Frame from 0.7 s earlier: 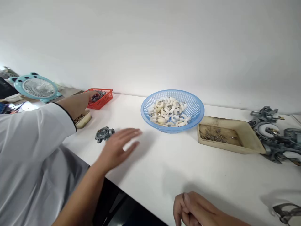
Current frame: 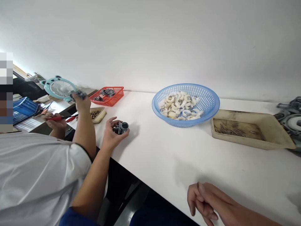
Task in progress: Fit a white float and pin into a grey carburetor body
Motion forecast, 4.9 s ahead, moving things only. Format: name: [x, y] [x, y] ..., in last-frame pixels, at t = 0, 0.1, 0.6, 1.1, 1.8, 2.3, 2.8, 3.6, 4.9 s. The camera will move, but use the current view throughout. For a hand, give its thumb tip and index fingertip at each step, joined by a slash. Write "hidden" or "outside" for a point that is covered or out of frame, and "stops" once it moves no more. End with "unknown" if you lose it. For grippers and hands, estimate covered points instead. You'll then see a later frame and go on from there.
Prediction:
grey carburetor body: [120, 128] [125, 126] [212, 150] [218, 161] [215, 154] [216, 141] [218, 157] [195, 140] [191, 148]
left hand: [129, 130]/[117, 117] [134, 130]/[120, 115] [203, 154]/[213, 140] [223, 186]/[228, 156] [222, 189]/[219, 143] [214, 168]/[213, 132] [225, 205]/[211, 134] [210, 162]/[200, 129] [216, 181]/[200, 137]
right hand: [198, 181]/[195, 216] [197, 182]/[195, 216] [211, 173]/[211, 149] [199, 171]/[200, 154] [219, 166]/[200, 151] [201, 174]/[208, 143] [207, 175]/[204, 157] [232, 110]/[229, 109] [178, 101]/[189, 105]

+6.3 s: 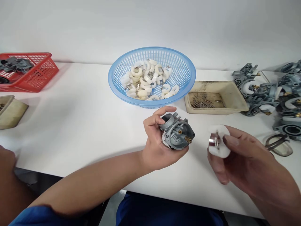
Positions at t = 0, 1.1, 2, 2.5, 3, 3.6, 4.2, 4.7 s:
grey carburetor body: [177, 131] [175, 130] [177, 132] [178, 132] [181, 133] [183, 137] [182, 137] [179, 134]
white plastic float: [219, 141] [189, 138] [189, 142] [195, 142] [190, 141] [189, 142] [188, 143] [184, 141]
left hand: [194, 144]/[167, 126] [198, 144]/[174, 124] [205, 154]/[170, 127] [192, 144]/[171, 127] [198, 146]/[173, 131] [209, 162]/[183, 140] [207, 159]/[176, 132] [204, 149]/[174, 130]
right hand: [222, 132]/[211, 150] [191, 134]/[198, 159] [194, 140]/[191, 129] [183, 151]/[192, 130] [185, 150]/[194, 134] [181, 153]/[193, 137] [183, 151]/[191, 136] [183, 147]/[187, 130]

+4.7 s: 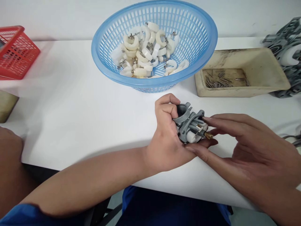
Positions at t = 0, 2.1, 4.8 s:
grey carburetor body: [190, 124] [192, 127] [221, 142]
white plastic float: [197, 132] [202, 129] [227, 125]
left hand: [224, 143]/[184, 119] [226, 153]/[206, 117] [224, 163]/[222, 119]
right hand: [195, 140]/[203, 119] [189, 156]/[212, 109] unknown

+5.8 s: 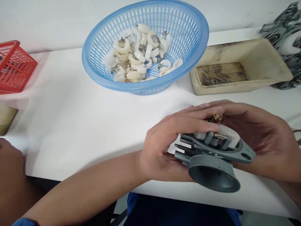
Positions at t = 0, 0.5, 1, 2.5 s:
grey carburetor body: [214, 155] [204, 148] [208, 154] [220, 176]
white plastic float: [218, 135] [206, 130] [209, 137] [219, 148]
left hand: [224, 179]/[225, 133] [218, 169]/[219, 128] [210, 170]/[226, 138] unknown
right hand: [208, 152]/[207, 113] [235, 107]/[234, 88] [207, 78]/[214, 73] unknown

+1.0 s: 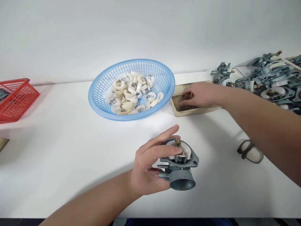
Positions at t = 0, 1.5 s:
grey carburetor body: [179, 164] [178, 175]
white plastic float: [179, 151] [177, 158]
left hand: [186, 178]/[182, 151] [186, 190]/[177, 159]

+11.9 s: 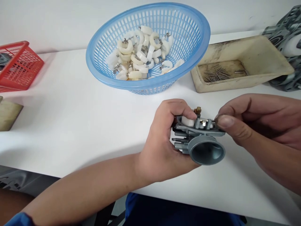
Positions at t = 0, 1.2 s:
small metal pin: [213, 121] [204, 119]
left hand: [215, 155]/[193, 120] [223, 157]/[195, 121]
right hand: [211, 120]/[211, 115] [206, 111]/[213, 122]

